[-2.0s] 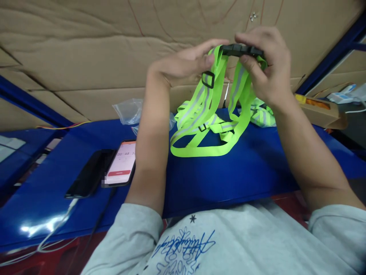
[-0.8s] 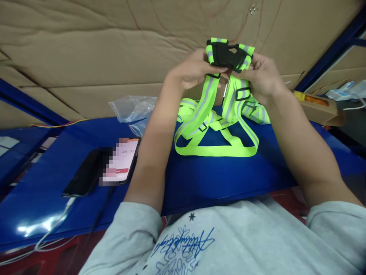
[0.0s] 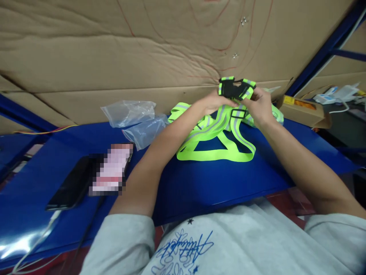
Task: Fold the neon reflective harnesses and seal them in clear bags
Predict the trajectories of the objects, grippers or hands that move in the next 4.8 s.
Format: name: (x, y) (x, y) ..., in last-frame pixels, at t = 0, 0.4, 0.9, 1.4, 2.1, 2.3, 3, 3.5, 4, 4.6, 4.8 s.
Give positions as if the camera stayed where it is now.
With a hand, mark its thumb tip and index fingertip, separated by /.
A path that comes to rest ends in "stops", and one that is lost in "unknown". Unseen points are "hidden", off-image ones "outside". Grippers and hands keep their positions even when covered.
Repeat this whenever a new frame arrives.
neon reflective harness with black buckle: (223, 122) (222, 135) (227, 147) (230, 145) (235, 140) (234, 138) (238, 140) (234, 137) stops
left hand: (236, 108)/(238, 98) (235, 119)/(232, 108) (238, 122)/(241, 126) unknown
right hand: (232, 98)/(238, 95) (231, 111)/(231, 109) (240, 124)/(239, 115) (252, 126)/(240, 119) (244, 123)/(244, 121) (243, 120)/(242, 120) (245, 128)/(248, 116) (253, 121)/(249, 113) (244, 128)/(251, 119) (251, 127)/(258, 112) (246, 128)/(244, 114)

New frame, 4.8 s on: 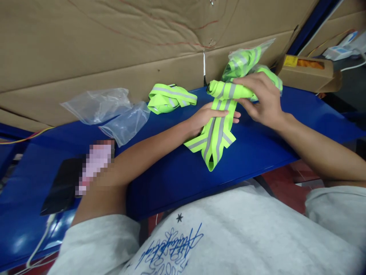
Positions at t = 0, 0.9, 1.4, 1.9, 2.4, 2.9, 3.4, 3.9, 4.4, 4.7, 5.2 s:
left hand: (232, 113)/(236, 107) (231, 113)/(231, 108) (233, 115)/(238, 108) (233, 117)/(236, 111) (232, 120)/(236, 112) (233, 120)/(236, 112) (232, 121)/(237, 112) (231, 122)/(237, 114) (229, 111)/(237, 111) (232, 120)/(235, 114) (230, 118)/(236, 112)
right hand: (233, 105)/(230, 87) (227, 115)/(228, 97) (231, 107)/(226, 92) (229, 107)/(227, 94) (228, 107)/(226, 94) (227, 108)/(227, 95) (228, 108)/(226, 95) (227, 107)/(225, 97) (227, 107)/(228, 92) (226, 104)/(226, 93) (227, 103)/(227, 93)

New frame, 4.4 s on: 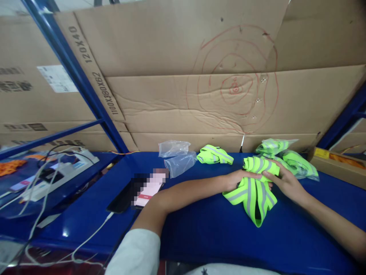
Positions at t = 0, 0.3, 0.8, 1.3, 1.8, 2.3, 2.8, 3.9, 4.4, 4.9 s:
left hand: (263, 180)/(270, 182) (265, 189)/(269, 184) (264, 187)/(269, 183) (254, 164)/(265, 174) (256, 168)/(264, 171) (250, 167)/(255, 171) (256, 181)/(253, 165) (260, 181)/(267, 182) (263, 179)/(268, 180) (261, 191)/(263, 185)
right hand: (261, 177)/(262, 165) (260, 174)/(260, 165) (261, 173)/(260, 165) (266, 174)/(266, 160) (268, 177)/(262, 167) (261, 176)/(253, 163) (258, 174)/(254, 161) (259, 177)/(258, 166) (261, 172)/(260, 161) (251, 178)/(246, 170)

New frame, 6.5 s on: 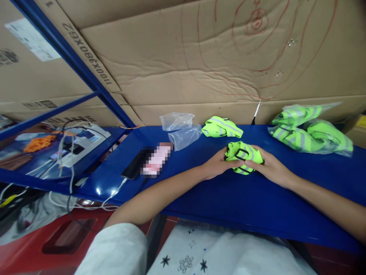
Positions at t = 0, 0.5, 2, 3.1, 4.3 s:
neon reflective harness with black buckle: (243, 157) (250, 156) (255, 152) (258, 146) (251, 158)
clear plastic zip bag: (177, 121) (177, 121) (233, 164) (225, 163) (210, 158)
left hand: (249, 165)/(247, 152) (252, 162)/(243, 129) (234, 176)/(239, 143) (236, 177)/(238, 146) (232, 176)/(238, 137)
right hand: (243, 163)/(241, 148) (248, 158)/(245, 146) (257, 153)/(249, 140) (255, 144)/(253, 138) (248, 159)/(243, 148)

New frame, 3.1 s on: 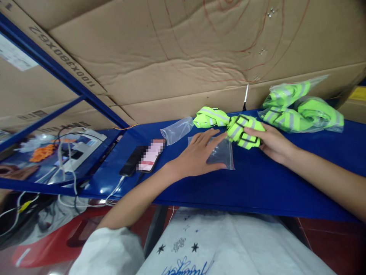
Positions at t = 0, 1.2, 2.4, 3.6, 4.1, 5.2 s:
neon reflective harness with black buckle: (245, 131) (238, 144) (234, 157) (231, 157) (227, 158) (219, 158)
clear plastic zip bag: (213, 152) (198, 149) (201, 157) (200, 157) (200, 157) (214, 161)
left hand: (225, 165)/(225, 134) (222, 164)/(223, 124) (234, 179)/(241, 138) (231, 175)/(237, 134) (236, 166)/(240, 131) (235, 176)/(234, 129)
right hand: (241, 130)/(241, 124) (234, 145)/(232, 135) (225, 158)/(228, 148) (226, 160)/(225, 145) (225, 155)/(221, 158) (229, 158)/(228, 147)

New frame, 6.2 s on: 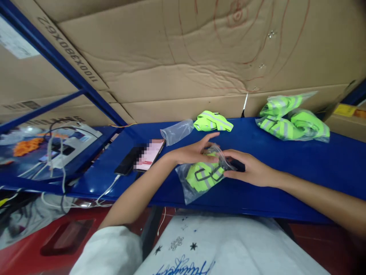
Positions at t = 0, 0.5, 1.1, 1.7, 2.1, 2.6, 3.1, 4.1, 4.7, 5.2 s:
neon reflective harness with black buckle: (205, 172) (211, 160) (211, 157) (209, 154) (207, 157) (208, 159) (205, 161) (207, 161) (207, 161) (211, 166)
clear plastic zip bag: (201, 174) (208, 165) (209, 161) (208, 155) (204, 157) (206, 160) (202, 161) (204, 165) (205, 165) (209, 170)
left hand: (219, 162)/(223, 136) (214, 140)/(215, 141) (211, 133)/(213, 138) (204, 131)/(209, 138) (207, 134)/(210, 142) (205, 131)/(211, 143) (203, 134)/(205, 146) (213, 135)/(212, 142) (210, 133)/(209, 141) (217, 137)/(217, 145)
right hand: (223, 175)/(216, 159) (227, 142)/(233, 149) (229, 140)/(232, 146) (230, 146)/(234, 151) (229, 148)/(230, 151) (228, 150)/(228, 155) (214, 143)/(214, 149) (216, 139)/(218, 149) (218, 140)/(220, 148) (217, 144)/(221, 151)

